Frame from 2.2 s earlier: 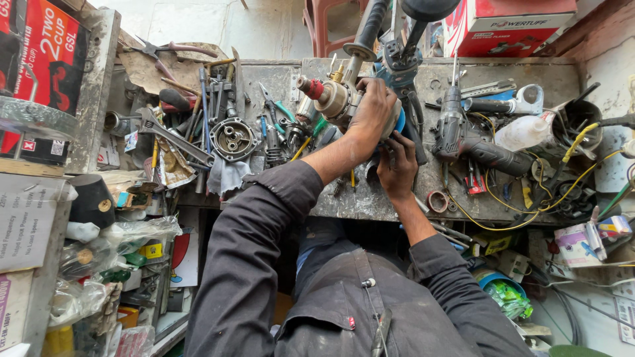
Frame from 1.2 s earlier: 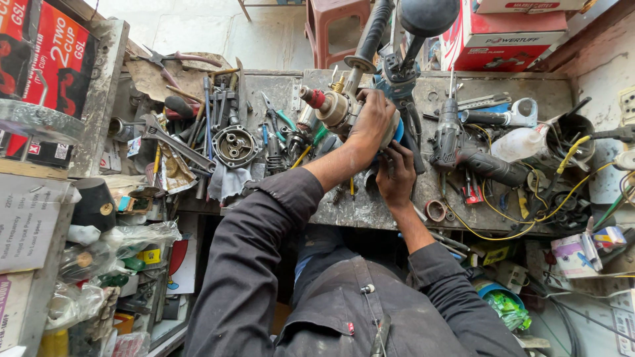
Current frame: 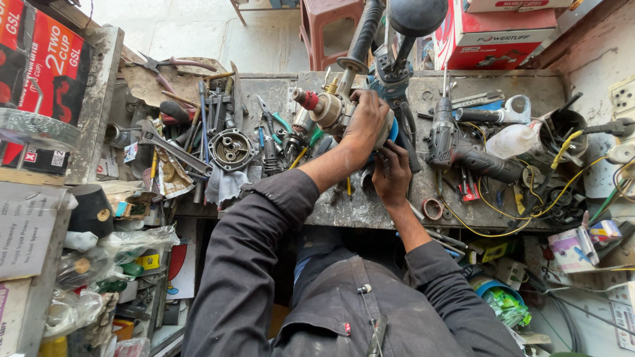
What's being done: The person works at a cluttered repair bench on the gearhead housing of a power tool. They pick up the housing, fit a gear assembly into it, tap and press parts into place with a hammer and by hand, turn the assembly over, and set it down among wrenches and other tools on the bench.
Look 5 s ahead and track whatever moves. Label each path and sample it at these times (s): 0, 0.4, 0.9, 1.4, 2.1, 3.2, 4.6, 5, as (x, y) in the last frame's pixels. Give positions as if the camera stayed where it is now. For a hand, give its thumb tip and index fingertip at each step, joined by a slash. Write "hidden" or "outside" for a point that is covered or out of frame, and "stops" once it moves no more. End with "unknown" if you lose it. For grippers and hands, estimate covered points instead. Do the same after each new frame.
metal gearhead housing with side handle: (346, 117) (340, 118) (317, 121) (313, 130) (293, 132) (292, 159) (302, 155) (294, 160)
blue plastic cup: (389, 131) (380, 134) (364, 129) (362, 134) (354, 138) (526, 41) (470, 81) (470, 81)
left hand: (368, 119)/(373, 97) (362, 116)/(368, 99) (315, 141)/(317, 94) (318, 155)/(308, 107) (302, 163)/(280, 113) (315, 176)/(285, 142) (307, 179)/(293, 131) (296, 183)/(293, 136)
right hand: (376, 150)/(380, 143) (374, 151)/(377, 143) (366, 150)/(369, 142) (360, 156)/(366, 148) (356, 159)/(358, 154) (521, 53)/(534, 54) (404, 84)/(423, 65) (291, 190)/(292, 124)

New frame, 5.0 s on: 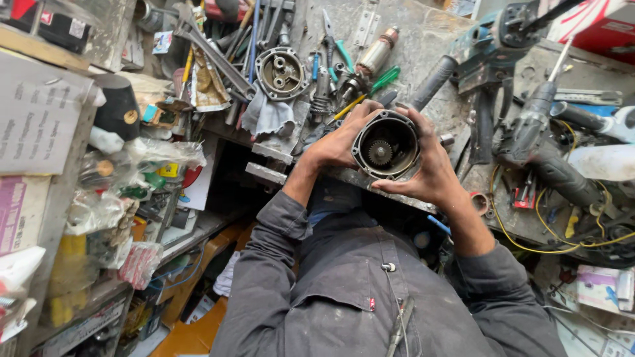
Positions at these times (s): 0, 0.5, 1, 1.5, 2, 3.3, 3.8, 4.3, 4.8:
metal gearhead housing with side handle: (386, 147) (381, 141) (373, 140) (378, 144) (373, 150) (390, 165) (393, 161) (379, 162) (378, 166)
dark grey rag: (316, 139) (316, 139) (316, 139) (316, 139) (328, 153) (328, 149) (337, 129) stops
left hand: (373, 169)/(391, 112) (370, 188)/(352, 109) (375, 175)/(364, 106) (365, 191)/(357, 92) (318, 158)/(324, 145) (322, 157)/(326, 137) (362, 188)/(348, 118) (381, 195)/(368, 122) (383, 199)/(370, 130)
right hand: (375, 186)/(412, 105) (363, 183)/(425, 120) (400, 186)/(420, 123) (378, 190)/(409, 104) (377, 197)/(407, 113) (418, 181)/(421, 137) (422, 181)/(425, 134) (381, 174)/(390, 148) (378, 169)/(395, 167)

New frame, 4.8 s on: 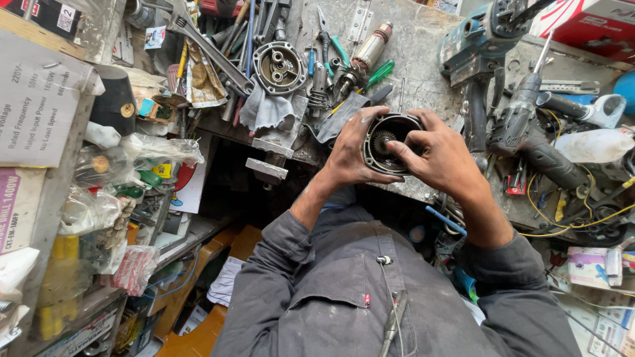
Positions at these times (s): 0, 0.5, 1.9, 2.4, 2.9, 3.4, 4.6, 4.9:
metal gearhead housing with side handle: (393, 145) (395, 146) (392, 149) (398, 146) (380, 163) (371, 173) (387, 156) (395, 153)
steel gear shaft: hidden hidden hidden hidden hidden hidden (432, 103) (462, 120)
left hand: (399, 178)/(385, 109) (400, 177)/(385, 110) (394, 181)/(379, 115) (400, 176)/(385, 108) (375, 194)/(379, 126) (362, 208)/(368, 147) (377, 188)/(388, 119) (388, 184)/(397, 117)
right hand: (393, 148)/(408, 147) (409, 151)/(407, 145) (466, 145)/(460, 128) (407, 179)/(419, 147) (387, 196)/(399, 169) (438, 149)/(451, 127) (422, 113)/(437, 94) (468, 141)/(477, 92)

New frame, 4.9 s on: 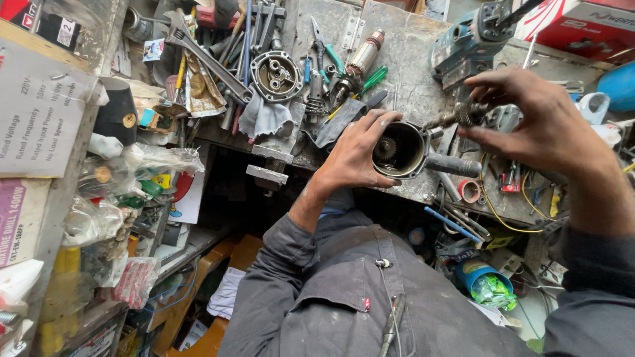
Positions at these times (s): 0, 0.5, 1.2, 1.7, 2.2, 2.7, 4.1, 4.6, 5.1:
metal gearhead housing with side handle: (399, 150) (406, 150) (410, 147) (413, 148) (416, 150) (415, 149) (418, 148) (421, 147) (415, 145)
steel gear shaft: (463, 115) (420, 140) (421, 141) (418, 139) (423, 145) (424, 143) (426, 142) (427, 141) (423, 138)
left hand: (393, 181)/(400, 115) (405, 182)/(407, 114) (407, 180)/(405, 107) (410, 182)/(410, 110) (414, 187)/(409, 111) (413, 187)/(409, 109) (416, 183)/(413, 109) (418, 180)/(422, 110) (414, 177)/(417, 109)
right hand: (470, 135)/(476, 88) (422, 161)/(418, 128) (422, 154)/(415, 133) (425, 153)/(416, 127) (431, 162)/(418, 136) (430, 162)/(422, 135) (436, 150)/(420, 134) (441, 147)/(436, 142) (427, 142)/(427, 135)

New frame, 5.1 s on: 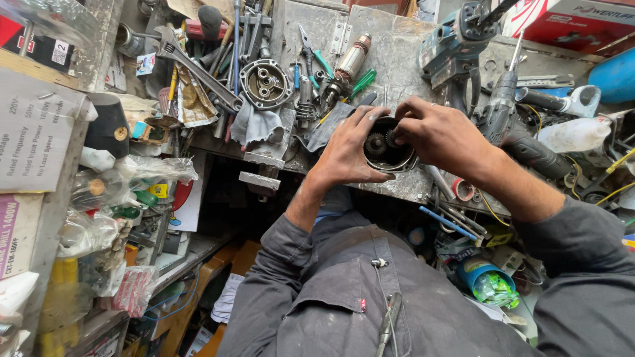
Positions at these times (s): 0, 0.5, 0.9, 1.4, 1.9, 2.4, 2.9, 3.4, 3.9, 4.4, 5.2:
steel gear shaft: (396, 138) (393, 138) (392, 137) (394, 136) (393, 135) (392, 137) (395, 136) (397, 136) (426, 124) (443, 124) (440, 131)
right hand: (400, 141)/(399, 134) (400, 141)/(399, 134) (394, 151)/(394, 131) (397, 154)/(390, 129) (393, 153)/(385, 128) (387, 155)/(389, 126) (396, 156)/(389, 126) (405, 151)/(388, 124) (440, 137)/(436, 105) (456, 136)/(457, 109) (456, 144)/(454, 113)

